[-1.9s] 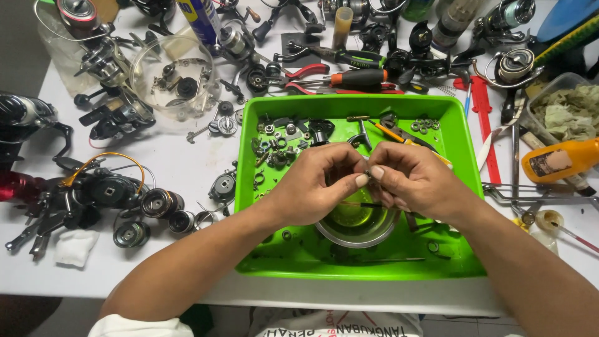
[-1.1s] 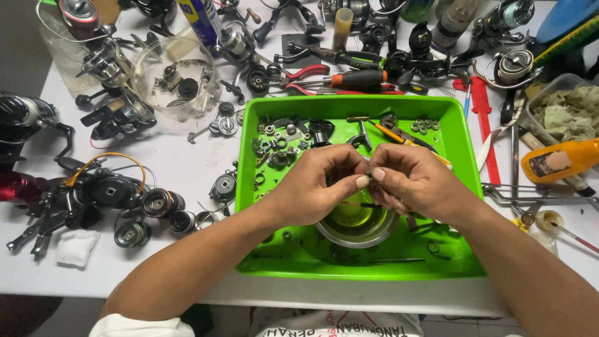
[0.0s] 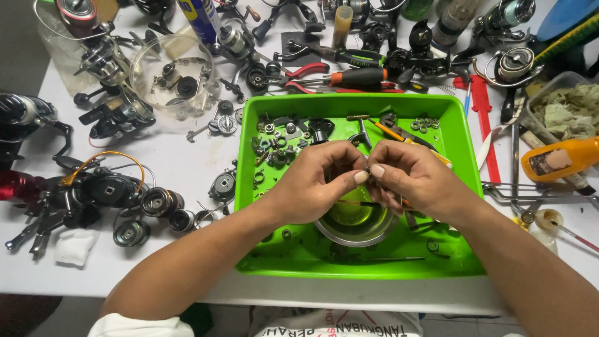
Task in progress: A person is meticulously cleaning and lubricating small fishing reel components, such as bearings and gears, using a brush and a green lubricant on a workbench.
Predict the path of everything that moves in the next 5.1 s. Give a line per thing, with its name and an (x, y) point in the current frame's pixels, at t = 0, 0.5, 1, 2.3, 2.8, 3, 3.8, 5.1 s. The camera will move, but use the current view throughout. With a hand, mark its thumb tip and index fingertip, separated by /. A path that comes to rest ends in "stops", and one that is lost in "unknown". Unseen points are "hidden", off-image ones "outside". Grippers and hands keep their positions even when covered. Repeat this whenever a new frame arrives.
left hand: (365, 175)/(362, 176) (365, 173)/(362, 174) (366, 173)/(362, 175) (363, 170)/(362, 171) (358, 162)/(357, 162) (362, 174)/(361, 173) (367, 172)/(363, 167) (361, 173)/(362, 173)
right hand: (371, 169)/(369, 178) (370, 169)/(369, 179) (370, 167)/(368, 179) (370, 164)/(368, 175) (384, 152)/(373, 148) (375, 163)/(370, 155) (373, 162)/(371, 162) (367, 168)/(366, 175)

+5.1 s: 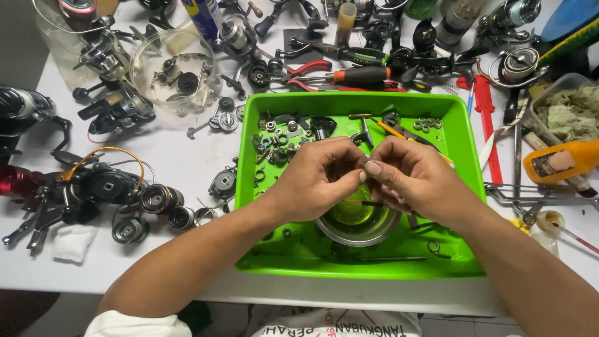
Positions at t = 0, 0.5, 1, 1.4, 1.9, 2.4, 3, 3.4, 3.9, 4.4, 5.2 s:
right hand: (370, 167)/(368, 174) (372, 169)/(370, 176) (372, 168)/(373, 175) (372, 170)/(373, 179) (372, 169)/(368, 170) (382, 156)/(380, 152) (369, 164)/(369, 165) (372, 164)/(371, 168) stops

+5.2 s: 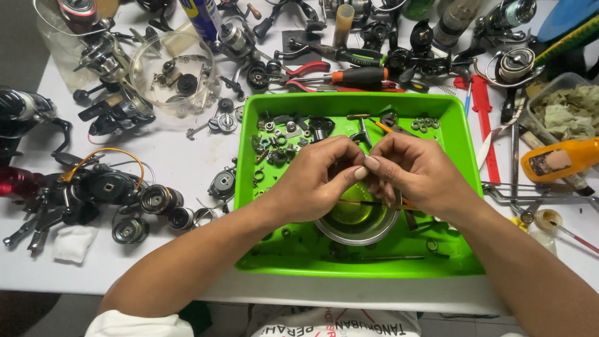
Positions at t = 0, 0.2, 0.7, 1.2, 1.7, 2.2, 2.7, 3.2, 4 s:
right hand: (369, 165)/(368, 171) (368, 164)/(366, 168) (377, 154)/(374, 160) (370, 162)/(368, 173) (368, 166)/(365, 179) (369, 170)/(367, 182) (370, 171)/(368, 181) (370, 171)/(369, 178) (372, 168)/(370, 175)

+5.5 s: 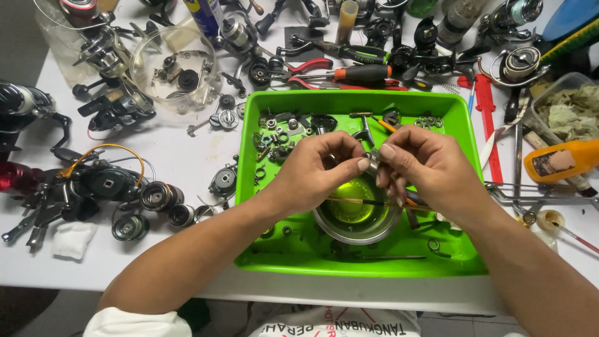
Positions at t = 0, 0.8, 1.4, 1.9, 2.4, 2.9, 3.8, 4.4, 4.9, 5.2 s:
small metal bearing: (371, 159) (369, 173) (370, 161) (367, 174) (372, 175) (375, 173) (377, 162) (373, 171) stops
left hand: (365, 165)/(362, 165) (370, 182)/(370, 181) (369, 167)/(358, 169) (366, 177)/(368, 174) (372, 180)/(370, 179) (374, 180)/(365, 183) (371, 169)/(362, 169) (374, 178)/(367, 178) (374, 178)/(367, 179) (375, 181)/(373, 178)
right hand: (382, 151)/(379, 160) (373, 169)/(373, 179) (389, 158)/(372, 144) (370, 173)/(375, 173) (376, 175)/(380, 177) (381, 176)/(381, 178) (389, 164)/(383, 159) (379, 171)/(381, 166) (379, 173)/(386, 170) (378, 175)/(386, 170)

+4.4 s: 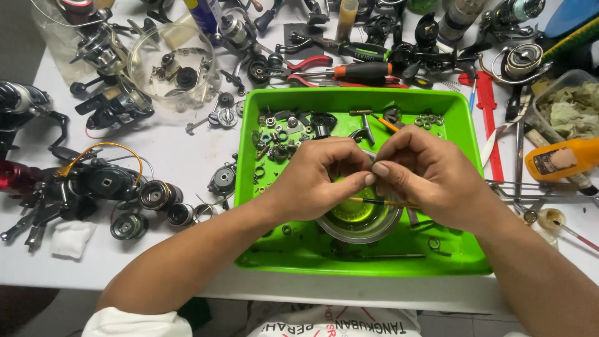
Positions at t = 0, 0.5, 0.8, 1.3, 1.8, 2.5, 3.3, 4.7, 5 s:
left hand: (374, 177)/(367, 177) (373, 177)/(367, 178) (375, 181)/(372, 178) (374, 178)/(371, 177) (375, 178)/(372, 176) (374, 176)/(371, 174) (372, 167)/(373, 158) (368, 163)/(370, 158) (373, 171)/(373, 165)
right hand: (379, 171)/(381, 165) (378, 172)/(386, 169) (378, 174)/(385, 169) (377, 171)/(385, 166) (376, 172)/(383, 165) (378, 171)/(385, 166) (387, 169)/(385, 164) (393, 171)/(397, 158) (379, 172)/(388, 159)

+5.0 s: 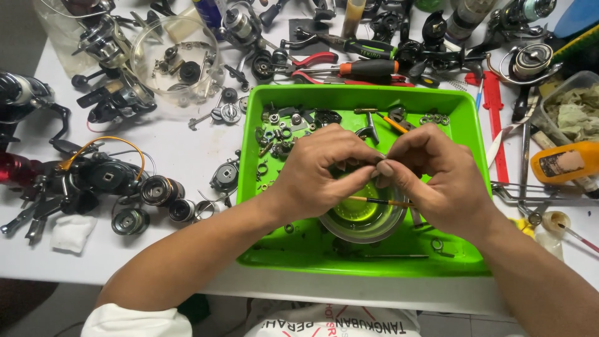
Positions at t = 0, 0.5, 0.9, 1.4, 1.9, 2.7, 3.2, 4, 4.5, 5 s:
small metal bearing: (379, 167) (385, 164) (383, 171) (386, 172) (386, 174) (384, 168) (384, 163) (383, 162) (382, 162) (376, 154)
left hand: (379, 171)/(379, 165) (380, 173)/(382, 161) (382, 177)/(383, 167) (383, 178)/(383, 172) (384, 179)/(382, 172) (382, 174)/(381, 168) (377, 168)/(378, 165) (378, 169)/(377, 167) (378, 168)/(375, 165) (370, 153)/(372, 154)
right hand: (385, 171)/(394, 159) (395, 168)/(397, 158) (388, 177)/(389, 158) (396, 175)/(391, 163) (393, 174)/(390, 165) (390, 168)/(392, 162) (392, 165)/(391, 158) (390, 166)/(388, 161) (388, 163)/(388, 160) (404, 149)/(400, 145)

